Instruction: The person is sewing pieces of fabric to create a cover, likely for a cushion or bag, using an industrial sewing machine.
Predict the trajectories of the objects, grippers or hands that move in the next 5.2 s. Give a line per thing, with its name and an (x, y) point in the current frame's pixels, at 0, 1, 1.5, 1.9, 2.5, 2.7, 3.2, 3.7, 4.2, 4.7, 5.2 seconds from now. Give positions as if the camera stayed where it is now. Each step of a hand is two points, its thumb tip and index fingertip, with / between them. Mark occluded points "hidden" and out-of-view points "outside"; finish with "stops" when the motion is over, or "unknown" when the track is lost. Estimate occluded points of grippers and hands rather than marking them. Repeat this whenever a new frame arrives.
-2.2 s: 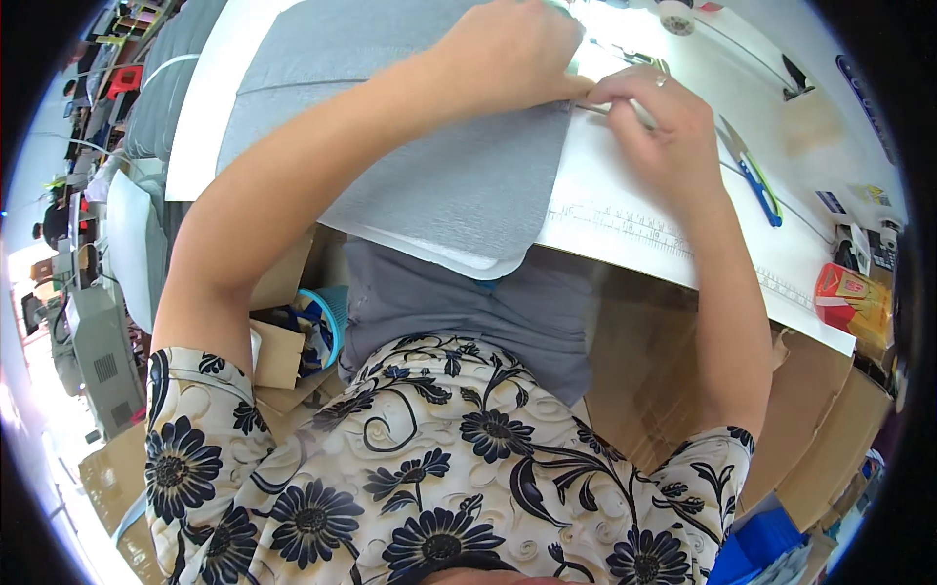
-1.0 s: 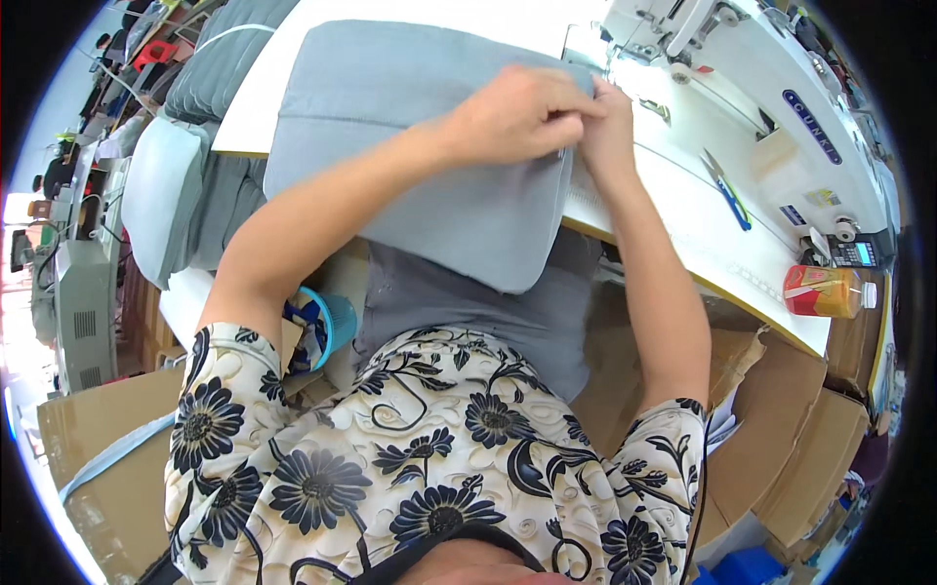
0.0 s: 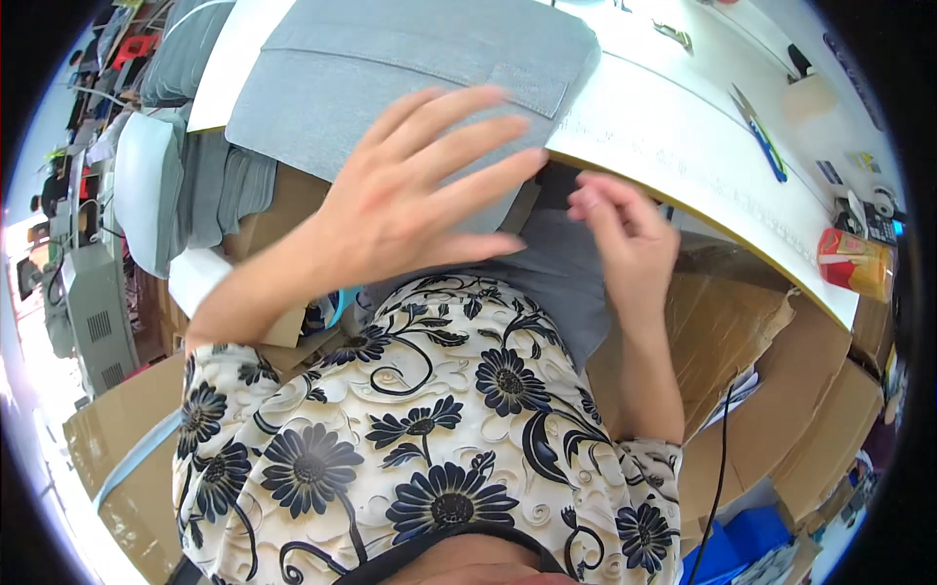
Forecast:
gray padded fabric cover: (417, 73) (416, 32) (426, 38) (411, 39) (388, 51) (385, 69) (400, 86) (401, 116) (406, 121) (408, 119) (402, 115)
left hand: (492, 206)/(528, 142) (465, 145)/(481, 126) (557, 111)/(534, 28) (531, 106)/(501, 62) (501, 88)/(493, 29) (500, 111)/(486, 48) (466, 248)/(521, 219) (540, 18)/(526, 16) (556, 28)/(544, 28) (550, 17)/(550, 10) (573, 43)/(581, 13)
right hand: (577, 197)/(575, 174) outside (529, 166)/(522, 150) (489, 152)/(461, 161) (490, 185)/(481, 201) (543, 150)/(539, 140) (571, 90)/(564, 64) (558, 97)/(553, 77) (581, 87)/(580, 72) (576, 57)/(578, 59) (591, 48)/(576, 39)

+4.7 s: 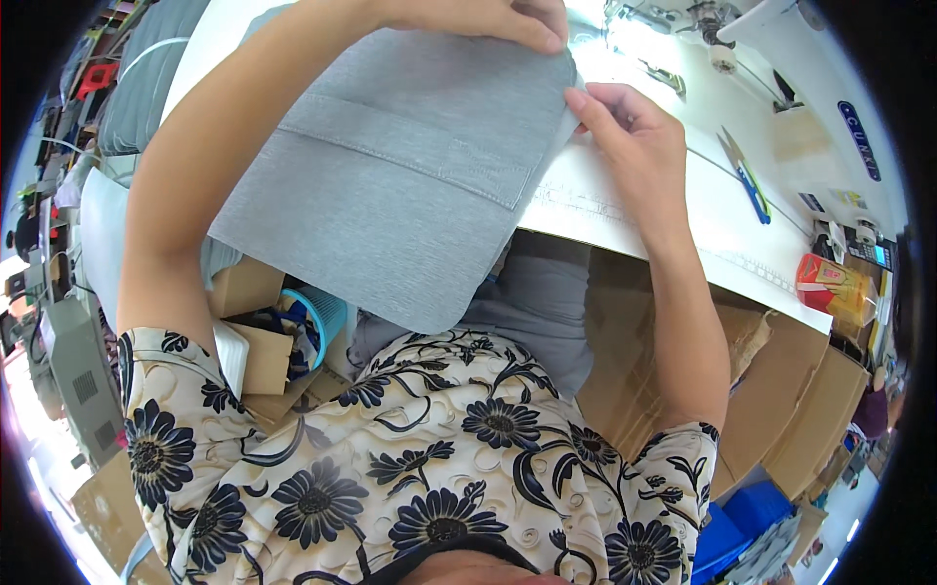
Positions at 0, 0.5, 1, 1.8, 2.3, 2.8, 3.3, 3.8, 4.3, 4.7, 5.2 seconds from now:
gray padded fabric cover: (398, 161) (393, 160) (387, 145) (399, 61) (402, 76) (423, 68) (413, 79) (426, 69) (420, 58) (428, 62) (445, 55)
left hand: (546, 56)/(545, 47) (571, 88)/(581, 56) (469, 76)/(510, 60) outside (487, 96)/(503, 82) (477, 134)/(531, 121) (526, 95)/(518, 93) (515, 102)/(524, 81) (524, 91)/(505, 94) (566, 123)/(562, 91) (536, 131)/(542, 115)
right hand: (568, 97)/(568, 97) (584, 89)/(568, 77) (579, 102)/(566, 96) (523, 32)/(504, 37) (552, 77)/(541, 78) (552, 79)/(556, 102) (596, 93)/(595, 87) (579, 113)/(574, 94) (573, 92)/(568, 82) (567, 87)/(565, 84) (600, 117)/(585, 98)

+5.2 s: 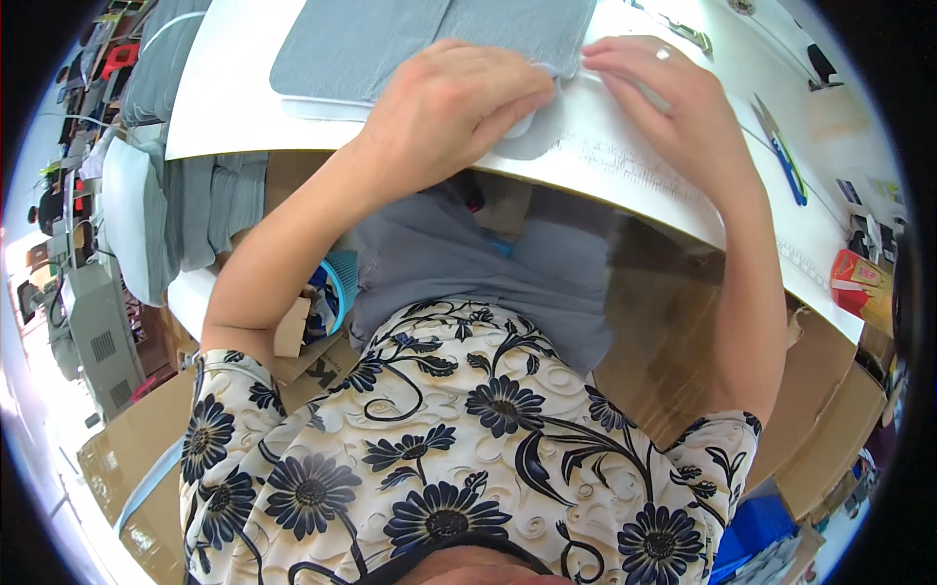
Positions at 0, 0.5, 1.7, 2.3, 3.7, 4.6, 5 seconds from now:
gray padded fabric cover: (432, 22) (418, 11) (378, 15) (354, 27) (324, 36) (355, 43) (363, 49)
left hand: (538, 97)/(545, 79) (538, 78)/(576, 51) (551, 49)/(561, 26) (539, 39)/(543, 25) (531, 19)/(520, 16) (517, 2)/outside (524, 14)/(498, 5)
right hand: (615, 80)/(597, 59) (611, 99)/(584, 83) (608, 79)/(586, 57) (622, 70)/(585, 41) (617, 59)/(578, 23) (540, 88)/(524, 40) (509, 94)/(508, 64)

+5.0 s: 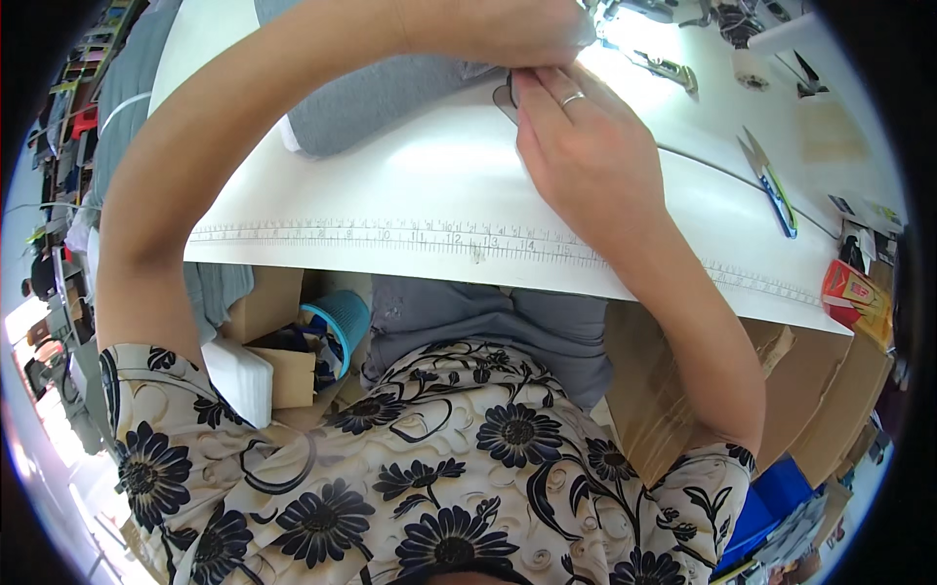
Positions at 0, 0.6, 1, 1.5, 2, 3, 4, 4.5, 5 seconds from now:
gray padded fabric cover: (388, 61) (419, 83) (435, 85) (439, 110) (436, 96) (436, 69) (441, 130) stops
left hand: (545, 42)/(522, 31) (556, 59)/(534, 49) (582, 55)/(547, 52) (613, 72)/(589, 75) (513, 223)/(557, 148) (597, 100)/(592, 57) (520, 207)/(552, 164) (529, 185)/(553, 166) (539, 209)/(572, 177)
right hand: (528, 118)/(531, 88) (575, 119)/(568, 102) (589, 118)/(582, 98) (624, 118)/(614, 93) (597, 187)/(585, 154) (543, 208)/(553, 184) (598, 218)/(593, 204) (597, 213)/(598, 201) (599, 203)/(603, 194)

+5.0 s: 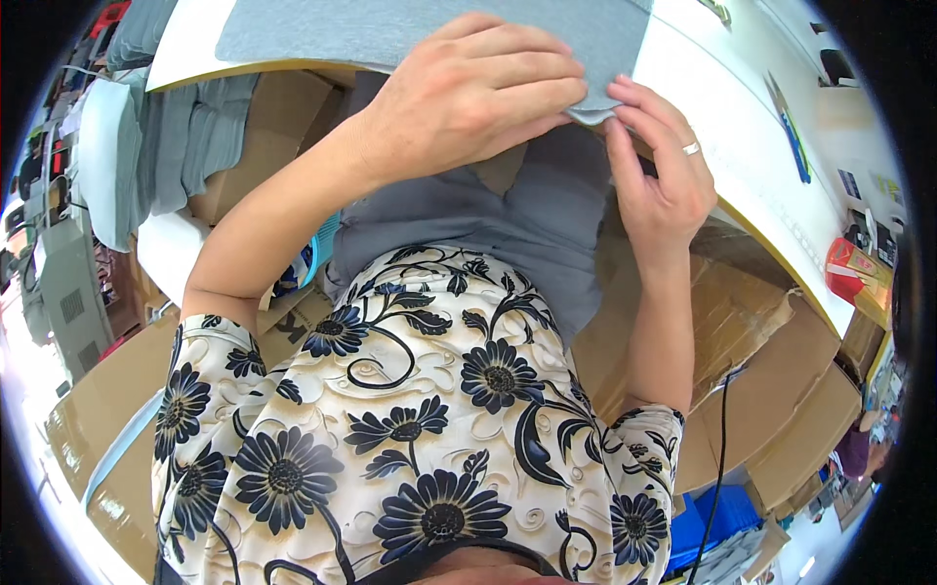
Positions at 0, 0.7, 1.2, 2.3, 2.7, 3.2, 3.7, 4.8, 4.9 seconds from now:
gray padded fabric cover: (436, 18) (443, 5) (440, 6) outside outside outside outside outside outside
left hand: (541, 113)/(583, 85) (542, 108)/(570, 85) (535, 114)/(570, 95) (540, 124)/(566, 109) outside (615, 0)/outside (622, 14)/outside outside outside
right hand: (610, 119)/(617, 109) (605, 124)/(608, 99) (606, 124)/(606, 103) (594, 138)/(600, 116) (582, 141)/(589, 123) (569, 155)/(576, 136) (566, 162)/(569, 144) (627, 136)/(628, 109) (630, 126)/(630, 100)

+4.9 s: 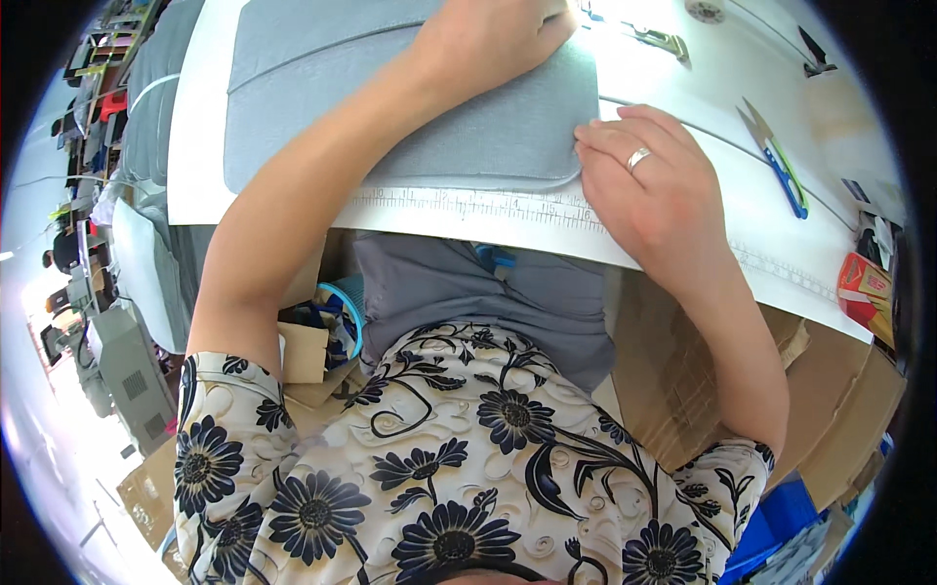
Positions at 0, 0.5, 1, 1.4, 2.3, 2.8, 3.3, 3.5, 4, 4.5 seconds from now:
gray padded fabric cover: (407, 66) (384, 38) (328, 41) (290, 44) (365, 113) (413, 150) (403, 146) (404, 140) (425, 156) (433, 123)
left hand: (576, 21)/(555, 14) (558, 56)/(562, 32) (553, 41)/(573, 23) (544, 22)/(542, 12) (561, 62)/(553, 50) (571, 31)/(551, 26) (531, 36)/(511, 19) (533, 33)/(525, 14) (571, 81)/(568, 58) (574, 21)/(561, 12)
right hand: (601, 183)/(596, 157) (597, 93)/(597, 85) (615, 68)/(596, 40) (613, 65)/(592, 38) (620, 65)/(608, 51) (643, 185)/(630, 158) (529, 200)/(538, 200) (569, 104)/(567, 91) (609, 120)/(590, 91) (609, 75)/(597, 63)

